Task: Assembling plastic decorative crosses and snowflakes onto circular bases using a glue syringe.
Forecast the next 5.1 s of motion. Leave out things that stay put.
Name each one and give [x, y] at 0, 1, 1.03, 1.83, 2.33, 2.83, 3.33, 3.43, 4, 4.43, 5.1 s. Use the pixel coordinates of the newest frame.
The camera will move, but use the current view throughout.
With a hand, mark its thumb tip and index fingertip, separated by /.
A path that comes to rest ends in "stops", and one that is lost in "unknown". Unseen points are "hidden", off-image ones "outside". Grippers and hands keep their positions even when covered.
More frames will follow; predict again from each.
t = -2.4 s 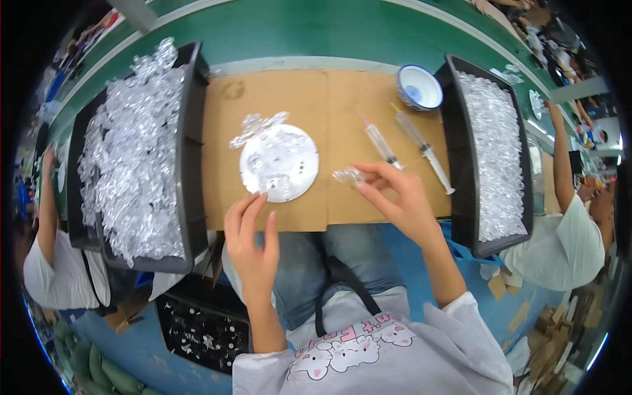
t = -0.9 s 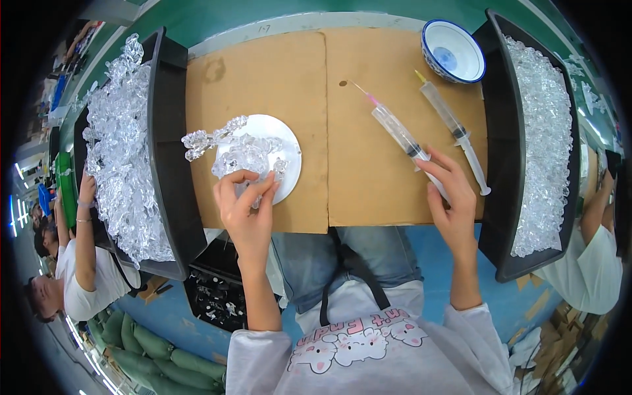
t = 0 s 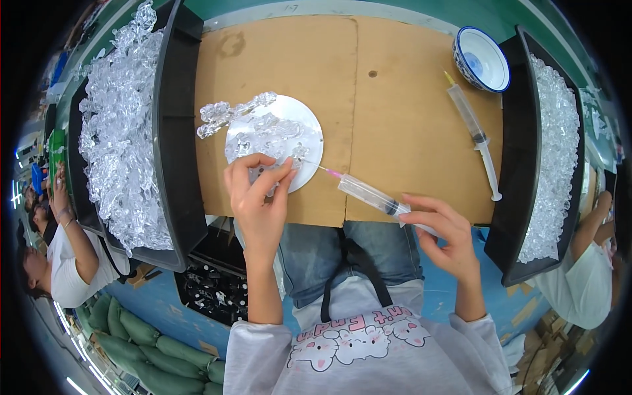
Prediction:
syringe with pink needle: [378, 199] [377, 201] [377, 201] [377, 200] [388, 198] [378, 182] [372, 177] [372, 177] [372, 178] [411, 159] [428, 136]
left hand: [290, 173]/[289, 162] [290, 174]/[289, 162] [290, 174]/[289, 162] [288, 172]/[289, 160] [285, 177]/[289, 161] [279, 144]/[266, 114] [274, 141]/[267, 118] [275, 141]/[268, 119] unknown
right hand: [425, 230]/[407, 220] [418, 231]/[400, 225] [418, 232]/[400, 225] [419, 231]/[405, 224] [429, 234]/[415, 225] [419, 218]/[405, 208] [408, 212]/[396, 202] [407, 212]/[396, 202] [412, 212]/[399, 202] [436, 205]/[427, 191] [454, 178]/[464, 148]

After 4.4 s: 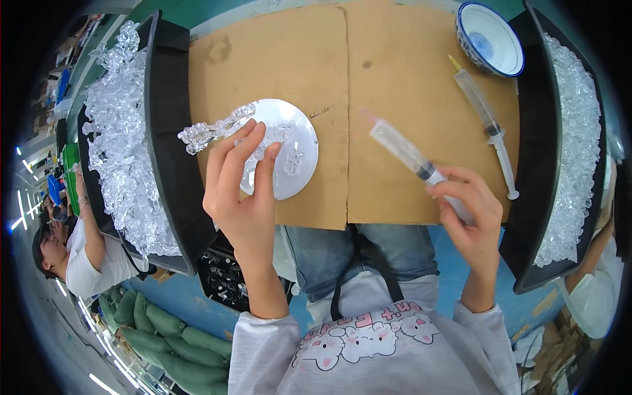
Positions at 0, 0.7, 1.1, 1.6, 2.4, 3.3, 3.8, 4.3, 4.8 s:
white round base with clear cross: [274, 146] [265, 151] [265, 151] [265, 151] [262, 155] [270, 150] outside outside outside
syringe with pink needle: [411, 158] [429, 131] stops
white round base with clear cross: hidden hidden hidden hidden hidden hidden [144, 13] [144, 13] outside
left hand: [269, 146]/[260, 127] [208, 191]/[184, 174] [270, 222]/[254, 207] [296, 208]/[270, 183] [301, 205]/[273, 182] [302, 207]/[273, 183] [301, 213]/[269, 190] [310, 222]/[286, 195] [308, 214]/[288, 187]
right hand: [443, 205]/[432, 191] [462, 176]/[471, 143] [288, 135]/[260, 81] [265, 137]/[239, 99] [253, 136]/[234, 100] [244, 120]/[231, 97] outside unknown

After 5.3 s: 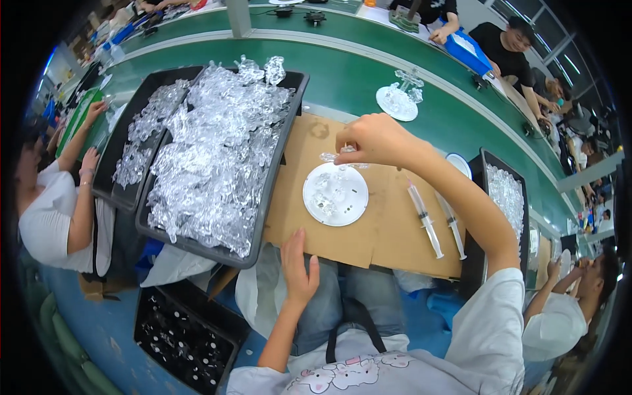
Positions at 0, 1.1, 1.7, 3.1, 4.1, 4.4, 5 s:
large clear plastic figurine: hidden [255, 126] [345, 214] [360, 184] [359, 185] [359, 187] [376, 182]
left hand: [315, 255]/[304, 232] [323, 254]/[313, 233] [338, 242]/[337, 226] [326, 226]/[325, 210] stops
right hand: [340, 159]/[348, 150] [261, 135]/[257, 109] [368, 225]/[375, 195] [369, 185]/[377, 170] [363, 189]/[369, 181] [366, 190]/[370, 180] [376, 179]/[379, 184]

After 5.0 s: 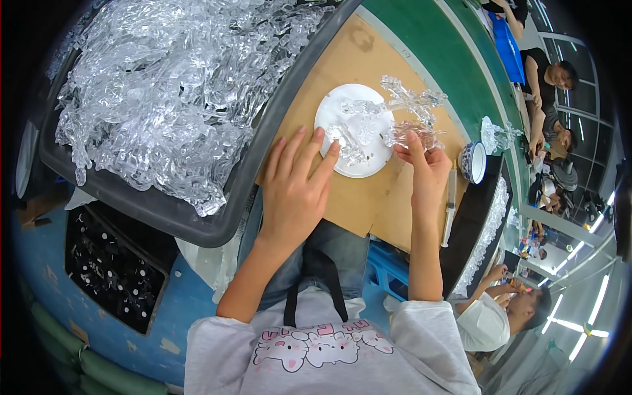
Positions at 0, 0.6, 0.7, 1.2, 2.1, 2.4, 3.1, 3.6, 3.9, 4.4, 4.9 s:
white round base with clear cross: [355, 129] [350, 129] [351, 129] [374, 138] [374, 138] [374, 138] [374, 138] [376, 140] [377, 137] [375, 135] [370, 134]
large clear plastic figurine: [412, 137] [385, 130] [385, 131] [393, 139] stops
small clear plastic figurine: hidden hidden hidden hidden [461, 237] [372, 228] [371, 173] [369, 164] [365, 159] [366, 156] [355, 153]
left hand: [326, 171]/[337, 146] [320, 173]/[330, 147] [320, 173]/[330, 148] [303, 162]/[314, 140] [321, 207]/[330, 181] [361, 233]/[364, 208] [350, 208]/[366, 188] [353, 173]/[361, 165] [352, 171]/[357, 165] [348, 166]/[357, 160] [344, 164]/[347, 163]
right hand: [410, 132]/[403, 136] [387, 140]/[395, 130] [386, 138]/[394, 130] [490, 227]/[493, 218] [466, 245]/[465, 233] [383, 246]/[384, 225] [373, 180]/[384, 168] [370, 171]/[382, 163] [368, 168]/[380, 163] [368, 166]/[380, 161] [413, 210]/[430, 194]

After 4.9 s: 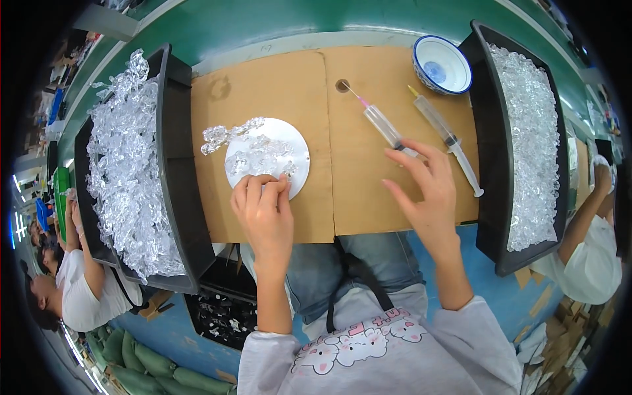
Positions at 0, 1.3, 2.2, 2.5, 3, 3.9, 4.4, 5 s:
syringe with pink needle: [392, 137] [361, 209] [359, 209] [356, 211] [350, 217] [355, 217] [399, 218] [384, 211]
white round base with clear cross: [267, 158] [270, 157] [269, 159] [265, 161] [257, 163] [255, 163] [263, 165] [267, 177]
small clear plastic figurine: [287, 171] [290, 171] [289, 169] [282, 170] [273, 171] [270, 172] [286, 178] [285, 195]
left hand: [285, 185]/[282, 186] [282, 189]/[281, 182] [270, 190]/[280, 176] [262, 187]/[274, 174] [255, 188]/[265, 173] [251, 187]/[261, 173] [266, 192]/[275, 179] [262, 196]/[243, 155]
right hand: [390, 181]/[389, 154] [397, 235]/[386, 229] [404, 239]/[389, 226] [414, 241]/[392, 224] [416, 250]/[390, 231] [420, 254]/[397, 232] [444, 254]/[431, 234] [437, 244]/[424, 224]

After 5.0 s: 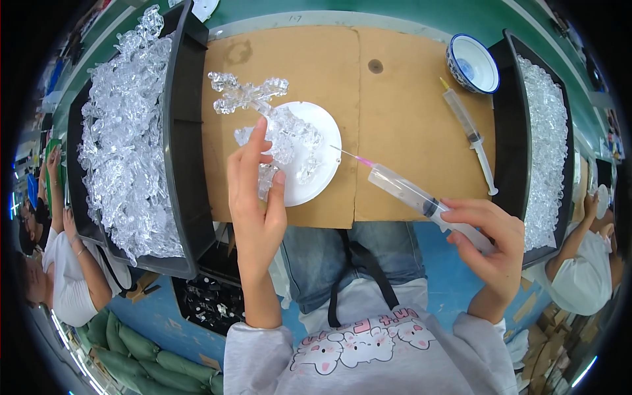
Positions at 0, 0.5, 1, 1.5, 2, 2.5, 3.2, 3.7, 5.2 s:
syringe with pink needle: [415, 198] [408, 195] [407, 194] [408, 194] [412, 200] [432, 128] [423, 140] stops
white round base with clear cross: [292, 150] [291, 151] [287, 152] [288, 152] [290, 152] [295, 152] [265, 131] [240, 89] [228, 108]
white round base with clear cross: [201, 7] [201, 7] [201, 7] [201, 7] [201, 7] [201, 7] [201, 7] outside [301, 175]
left hand: [278, 173]/[264, 124] [277, 172]/[272, 119] [273, 171]/[266, 117] [283, 174]/[264, 117] [282, 177]/[280, 129] [283, 186]/[300, 155] [273, 155]/[278, 114] [266, 111]/[265, 64] [129, 172]/[117, 158]
right hand: [460, 237]/[453, 216] [458, 231]/[444, 210] [463, 236]/[446, 211] [464, 236]/[447, 211] [463, 237]/[451, 214] [451, 164]/[451, 146] [416, 81]/[428, 38] outside [459, 197]/[457, 155]

